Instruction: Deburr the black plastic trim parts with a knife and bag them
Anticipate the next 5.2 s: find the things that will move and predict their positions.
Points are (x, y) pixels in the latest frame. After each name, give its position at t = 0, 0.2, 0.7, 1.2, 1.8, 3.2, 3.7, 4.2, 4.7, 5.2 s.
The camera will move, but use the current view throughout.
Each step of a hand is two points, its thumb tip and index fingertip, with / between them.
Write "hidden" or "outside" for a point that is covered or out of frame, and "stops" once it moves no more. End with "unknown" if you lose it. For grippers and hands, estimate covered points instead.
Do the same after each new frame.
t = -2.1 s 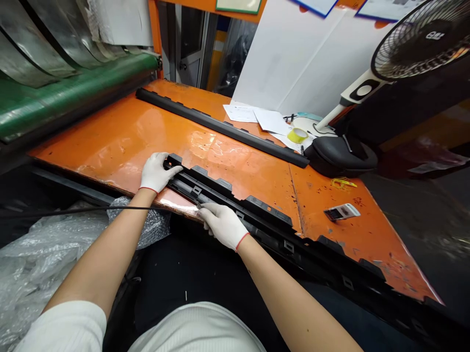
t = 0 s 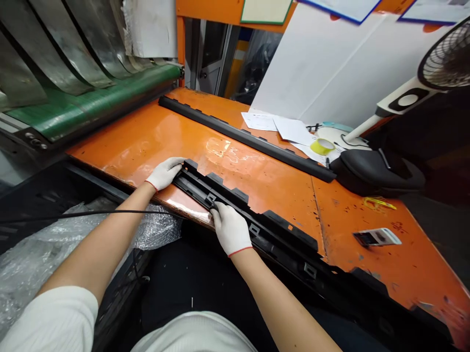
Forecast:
long black plastic trim part: (272, 242) (268, 238) (253, 228) (247, 225) (243, 223) (251, 227) (209, 194) (189, 175) (202, 182) (204, 181)
slim black deburring knife: (195, 210) (190, 208) (176, 205) (169, 201) (170, 200) (253, 278) (279, 281) (403, 330) (359, 272) (358, 272)
left hand: (183, 167)/(185, 160) (177, 169)/(186, 162) (176, 170)/(181, 158) (176, 171)/(181, 163) (176, 171)/(181, 163) (154, 148)/(151, 146) (243, 233)/(258, 206) (208, 199)/(216, 186) (244, 226)/(258, 206) (243, 225)/(258, 206)
right hand: (211, 209)/(210, 203) (218, 207)/(213, 201) (176, 193)/(172, 194) (169, 189)/(164, 191) (168, 190)/(163, 194) (250, 272)/(247, 285) (279, 278)/(268, 273) (390, 323)/(371, 295) (356, 265)/(337, 249) (356, 266)/(338, 252)

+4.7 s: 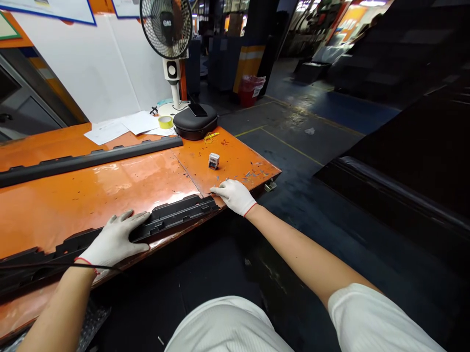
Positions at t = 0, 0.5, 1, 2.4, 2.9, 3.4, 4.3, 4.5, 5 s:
long black plastic trim part: (51, 264) (55, 260) (37, 267) (61, 262) stops
shorter black plastic trim part: (84, 159) (84, 159) (84, 159) (85, 174) (79, 174) (82, 181) stops
slim black deburring knife: (223, 194) (223, 194) (224, 181) (225, 178) (224, 178) (208, 182) (206, 183) stops
left hand: (144, 243)/(148, 214) (144, 244)/(148, 214) (150, 238)/(148, 213) (145, 183)/(154, 161) (159, 176)/(158, 174) (168, 193)/(170, 182) stops
right hand: (219, 192)/(210, 191) (220, 192)/(211, 192) (220, 182)/(216, 180) (218, 181)/(218, 181) (218, 179)/(217, 180) (204, 182)/(202, 181) (202, 183)/(201, 182) (202, 183)/(201, 184) (201, 187)/(201, 187)

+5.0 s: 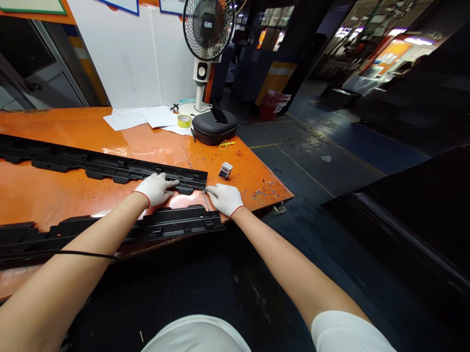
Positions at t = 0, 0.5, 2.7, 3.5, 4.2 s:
long black plastic trim part: (55, 241) (26, 253) (124, 230) (104, 256) (38, 246)
shorter black plastic trim part: (94, 162) (102, 170) (102, 170) (114, 184) (143, 199)
slim black deburring knife: (213, 194) (220, 191) (229, 200) stops
left hand: (173, 192)/(177, 182) (159, 234)/(158, 204) (111, 233)/(106, 202) (96, 232)/(93, 195) (186, 214)/(183, 212)

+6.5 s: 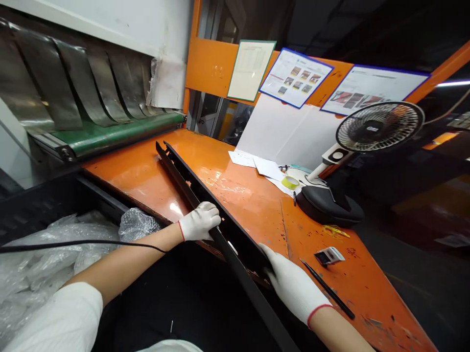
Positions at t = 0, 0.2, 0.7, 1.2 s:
long black plastic trim part: (220, 241) (231, 242) stops
left hand: (220, 234)/(217, 225) (222, 239)/(234, 217) (225, 238)/(242, 216) (225, 237)/(240, 216)

